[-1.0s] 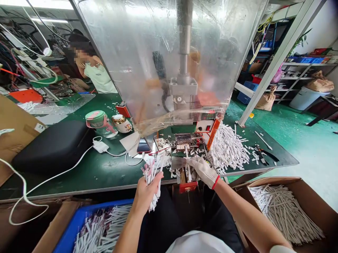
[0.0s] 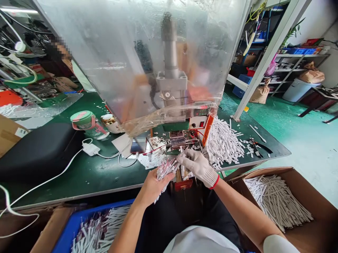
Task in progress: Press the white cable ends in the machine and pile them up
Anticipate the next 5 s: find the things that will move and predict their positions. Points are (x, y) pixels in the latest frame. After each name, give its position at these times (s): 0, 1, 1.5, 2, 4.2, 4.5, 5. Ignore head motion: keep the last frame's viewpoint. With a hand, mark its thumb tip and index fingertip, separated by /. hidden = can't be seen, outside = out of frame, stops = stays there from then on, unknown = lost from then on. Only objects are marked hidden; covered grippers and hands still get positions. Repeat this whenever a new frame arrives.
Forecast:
bundle of white cables: (164, 174) (175, 162) (161, 169) (148, 177) (176, 157) (166, 165) (149, 176)
short white cable: hidden hidden (201, 171) (182, 163) hidden hidden hidden
short white cable: hidden hidden hidden hidden hidden (215, 161) (181, 165)
left hand: (174, 174)/(165, 184) (182, 159)/(178, 168) (173, 164)/(167, 176) (159, 170)/(160, 179) (183, 157)/(179, 163) (176, 160)/(174, 169) (161, 169)/(161, 181)

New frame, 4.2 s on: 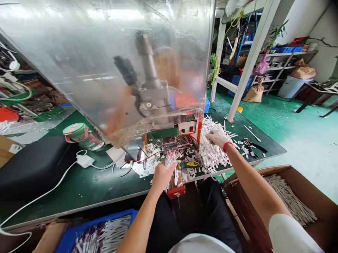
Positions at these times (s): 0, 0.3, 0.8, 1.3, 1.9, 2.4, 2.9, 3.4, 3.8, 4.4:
bundle of white cables: (169, 163) (158, 173) (141, 185) (139, 188) (140, 189) (143, 186) (152, 178) (149, 178) (149, 201) (142, 237)
short white cable: hidden (206, 165) (174, 171) (171, 171) (170, 171) (168, 170) (168, 168) (162, 166) (160, 198) (156, 216)
left hand: (176, 163)/(173, 169) (168, 166)/(166, 176) (153, 177)/(154, 189) (150, 181)/(150, 194) (150, 180)/(150, 194) (154, 180)/(153, 195) (164, 175)/(163, 177) (161, 170)/(159, 178) (162, 194)/(163, 203) (156, 222)/(158, 231)
right hand: (207, 131)/(209, 136) (202, 150)/(203, 153) (170, 158)/(174, 163) (167, 157)/(171, 160) (165, 157)/(170, 160) (165, 159)/(171, 164) (187, 147)/(189, 155) (169, 161)/(167, 163) (161, 179)/(167, 184) (190, 196)/(194, 198)

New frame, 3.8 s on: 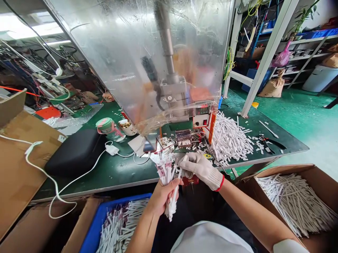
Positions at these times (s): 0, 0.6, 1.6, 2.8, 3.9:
bundle of white cables: (168, 183) (163, 211) (166, 216) (167, 210) (165, 211)
short white cable: (178, 181) (174, 197) (178, 206) (177, 208) (175, 209)
left hand: (179, 178)/(180, 186) (175, 201)/(175, 209) (181, 209)/(177, 217) (180, 201)/(177, 205) (177, 203)/(177, 203)
right hand: (179, 164)/(183, 170) (205, 181)/(208, 184) (181, 197)/(181, 200) (182, 201)/(186, 208) (178, 202)/(185, 209)

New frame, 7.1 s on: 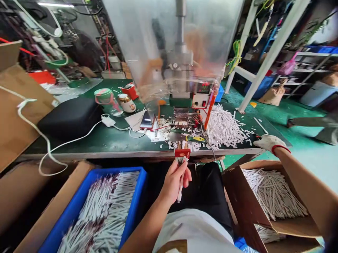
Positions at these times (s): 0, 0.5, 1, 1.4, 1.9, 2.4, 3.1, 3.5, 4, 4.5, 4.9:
short white cable: (181, 183) (178, 169) (177, 169) (172, 183) (173, 188) (174, 189) (170, 193) (171, 194) (173, 193) (169, 191) (173, 189)
black-handled cutting pliers: hidden (234, 150) (192, 162) (188, 169) (188, 167) (190, 167) (191, 170) (192, 170) (190, 171) (189, 178) (191, 175)
small gray tape-wrapped blade: (180, 160) (166, 157) (165, 161) (166, 164) (171, 165) (170, 166) (174, 172) stops
left hand: (187, 161)/(188, 164) (175, 155)/(174, 156) (172, 160)/(171, 161) (176, 162)/(174, 170) (177, 165)/(174, 171) (180, 166)/(178, 169) (180, 172)/(180, 176) (180, 172)/(181, 176) (180, 171)/(179, 176) (177, 170)/(179, 175) (180, 171)/(178, 176)

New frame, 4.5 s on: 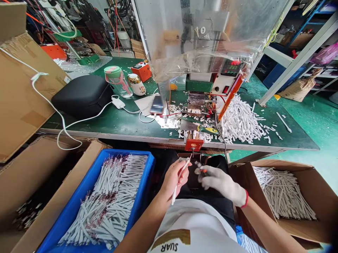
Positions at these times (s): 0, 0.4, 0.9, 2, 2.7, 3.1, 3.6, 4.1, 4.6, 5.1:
short white cable: (180, 180) (184, 178) (185, 174) (198, 179) (207, 167) (218, 156) (232, 145) (229, 152) (220, 152) (226, 156)
black-handled cutting pliers: (204, 171) (206, 168) (204, 165) (207, 166) (220, 160) (288, 133) (293, 135) stops
small gray tape-wrapped blade: (183, 160) (183, 161) (183, 159) (189, 157) (195, 170) (200, 162) (218, 146) (210, 156) (203, 161) (205, 163)
left hand: (189, 161)/(191, 165) (192, 161)/(189, 166) (193, 163)/(191, 164) (199, 157)/(198, 159) (206, 179)/(202, 172) (208, 170)/(206, 171) (227, 151)/(223, 155) (218, 162)/(215, 166) (213, 167)/(211, 169) (212, 168)/(211, 173)
right hand: (205, 174)/(196, 172) (206, 168)/(205, 156) (204, 166)/(203, 155) (196, 171)/(198, 171) (206, 163)/(206, 162) (273, 132)/(275, 136) (241, 145)/(232, 140) (233, 138)/(223, 148) (259, 139)/(243, 146) (229, 145)/(220, 152)

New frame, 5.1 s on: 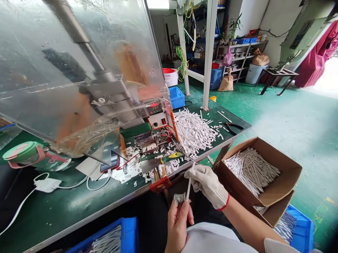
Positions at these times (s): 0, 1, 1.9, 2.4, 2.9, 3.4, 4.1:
short white cable: (190, 184) (190, 194) (191, 188) (190, 182) (213, 114) (211, 120) hidden
scraper with yellow-green handle: (166, 159) (166, 159) (166, 159) (166, 159) (166, 159) (166, 159) (173, 157)
small gray tape-wrapped blade: (180, 199) (186, 183) (189, 186) (185, 196) (175, 205) (84, 194) (84, 191)
left hand: (186, 202)/(190, 204) (192, 182)/(195, 188) (194, 188)/(196, 198) (190, 196)/(195, 204) (184, 204)/(184, 208) (95, 189)/(95, 196) (91, 186)/(92, 193)
right hand: (188, 171)/(187, 179) (196, 161)/(193, 161) (192, 171)/(195, 176) (198, 161)/(193, 168) (213, 124)/(217, 121) (188, 144)/(188, 139) (185, 161)/(178, 152)

